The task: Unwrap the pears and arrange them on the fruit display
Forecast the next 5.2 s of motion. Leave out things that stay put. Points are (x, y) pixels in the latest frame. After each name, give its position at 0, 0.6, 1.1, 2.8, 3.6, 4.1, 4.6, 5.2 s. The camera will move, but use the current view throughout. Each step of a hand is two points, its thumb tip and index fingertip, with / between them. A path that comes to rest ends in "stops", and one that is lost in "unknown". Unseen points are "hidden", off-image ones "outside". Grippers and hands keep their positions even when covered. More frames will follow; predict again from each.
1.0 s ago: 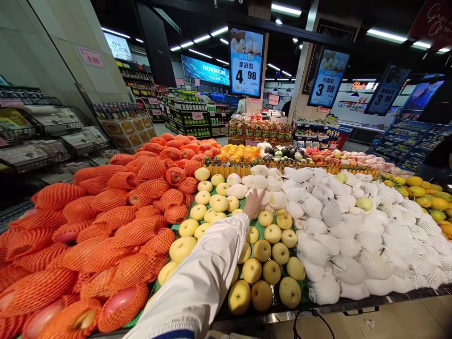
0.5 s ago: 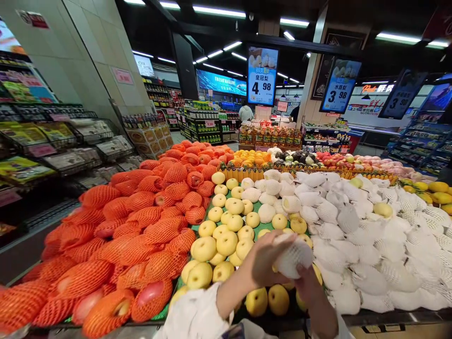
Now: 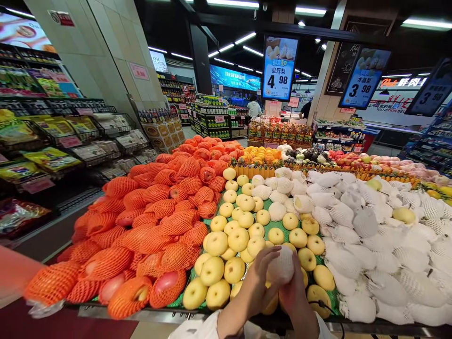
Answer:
yellow pear: (280, 266) (278, 262) (270, 260) (169, 236) (182, 228) (183, 228) (185, 227) (215, 199)
white foam net sleeve: (280, 265) (281, 259) (292, 255) (293, 244) (297, 240) (292, 227) (285, 217) (277, 206)
left hand: (277, 274)/(280, 257) (267, 280)/(273, 251) (279, 279)/(269, 242) (182, 235)/(162, 230) (193, 229)/(176, 223) (194, 228)/(177, 222) (193, 227)/(177, 221) (220, 201)/(211, 193)
right hand: (294, 254)/(278, 253) (292, 255)/(281, 249) (305, 239)/(290, 243) (282, 229)/(276, 218) (285, 230)/(291, 218) (279, 209)/(286, 207) (263, 192)/(259, 186) (264, 190)/(271, 181)

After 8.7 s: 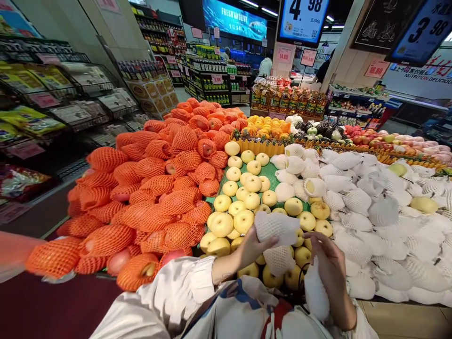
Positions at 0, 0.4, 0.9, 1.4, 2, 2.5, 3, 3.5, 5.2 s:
white foam net sleeve: hidden (301, 280) (293, 273) (285, 244) (277, 202) (274, 184) (285, 220) (339, 298) (298, 292)
yellow pear: (280, 259) (280, 259) (280, 259) (280, 259) (280, 259) (280, 259) (280, 259) (279, 258) (291, 245)
white foam net sleeve: (280, 259) (280, 259) (280, 259) (280, 259) (280, 259) (280, 259) (280, 259) (279, 258) (289, 246)
yellow pear: hidden (271, 231) (273, 230) (282, 210) (271, 183) (266, 171) stops
white foam net sleeve: hidden (272, 231) (272, 229) (239, 203) (222, 211) (225, 210) (249, 205) (313, 248) hidden

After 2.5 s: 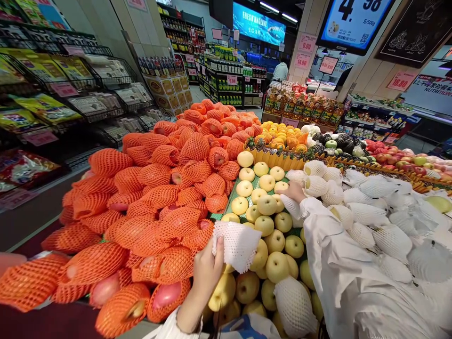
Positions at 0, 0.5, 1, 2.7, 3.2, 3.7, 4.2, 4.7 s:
white foam net sleeve: (291, 207) (321, 286) outside outside outside outside (340, 316) (336, 326)
yellow pear: (295, 305) (295, 305) (295, 308) (308, 291) (323, 296) (339, 301) (312, 234) (295, 214)
white foam net sleeve: (295, 307) (295, 307) (296, 310) (310, 297) (318, 281) (313, 302) (248, 293) (202, 295)
white foam net sleeve: (237, 245) (270, 251) (352, 324) hidden hidden hidden hidden hidden
left hand: (220, 239)/(220, 250) (256, 243)/(255, 249) (284, 323)/(304, 292) (314, 297)/(316, 286) (295, 295)/(294, 271) (301, 327)/(300, 287) (224, 317)/(235, 314) (170, 335)/(176, 329)
right hand: (276, 192)/(283, 187) (272, 251)/(275, 237) (367, 330)/(356, 300) (313, 301)/(311, 282) unknown

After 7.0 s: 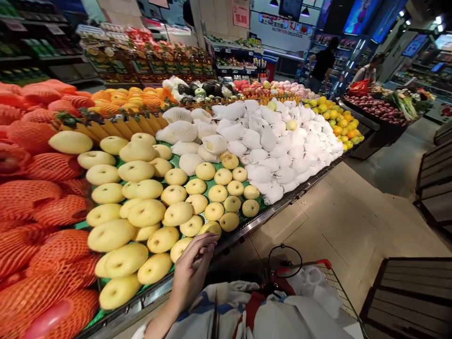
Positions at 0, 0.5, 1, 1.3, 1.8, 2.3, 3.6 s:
yellow pear: (214, 144) (214, 144) (214, 144) (214, 144) (217, 141) (229, 155) (208, 186)
white foam net sleeve: (214, 144) (214, 144) (214, 144) (214, 144) (217, 141) (229, 156) (262, 175)
left hand: (211, 244)/(216, 242) (220, 245)/(232, 244) (157, 220)/(168, 216) (184, 171)/(181, 161) (223, 149)/(211, 134) (234, 163)/(215, 139) (216, 191)/(199, 179)

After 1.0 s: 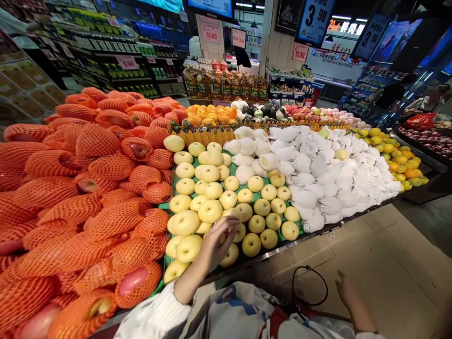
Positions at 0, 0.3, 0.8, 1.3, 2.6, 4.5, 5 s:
yellow pear: (268, 162) (268, 162) (271, 159) (287, 177) (263, 201) (261, 190) (261, 190)
white foam net sleeve: (268, 162) (268, 162) (271, 159) (287, 178) (314, 203) hidden hidden
yellow pear: hidden hidden hidden hidden (250, 156) (251, 145) (254, 154)
white foam net sleeve: hidden hidden hidden hidden (250, 156) (251, 145) (254, 154)
left hand: (235, 227)/(241, 225) (251, 185)/(248, 175) (277, 169)/(270, 153) (293, 187)/(283, 163) (270, 208)/(257, 193) (251, 153)/(247, 139) (255, 167)/(246, 143)
right hand: (330, 263)/(329, 261) (287, 234)/(284, 226) (310, 219)/(301, 217) (312, 188)/(306, 177) (326, 183)/(323, 187) unknown

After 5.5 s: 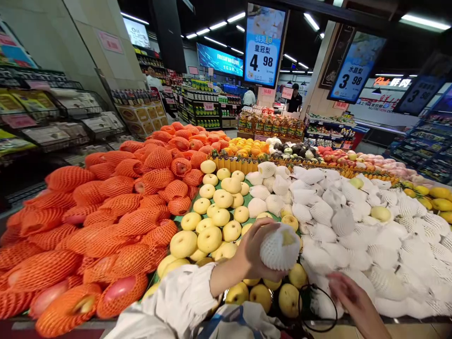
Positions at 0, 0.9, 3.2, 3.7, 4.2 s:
yellow pear: (280, 247) (289, 251) (268, 223) (238, 211) hidden
white foam net sleeve: (280, 248) (289, 251) hidden hidden hidden
left hand: (286, 273)/(277, 225) (267, 256)/(270, 257) (254, 217)/(267, 230) (239, 211)/(239, 209) unknown
right hand: (325, 273)/(320, 271) (287, 260)/(293, 245) unknown

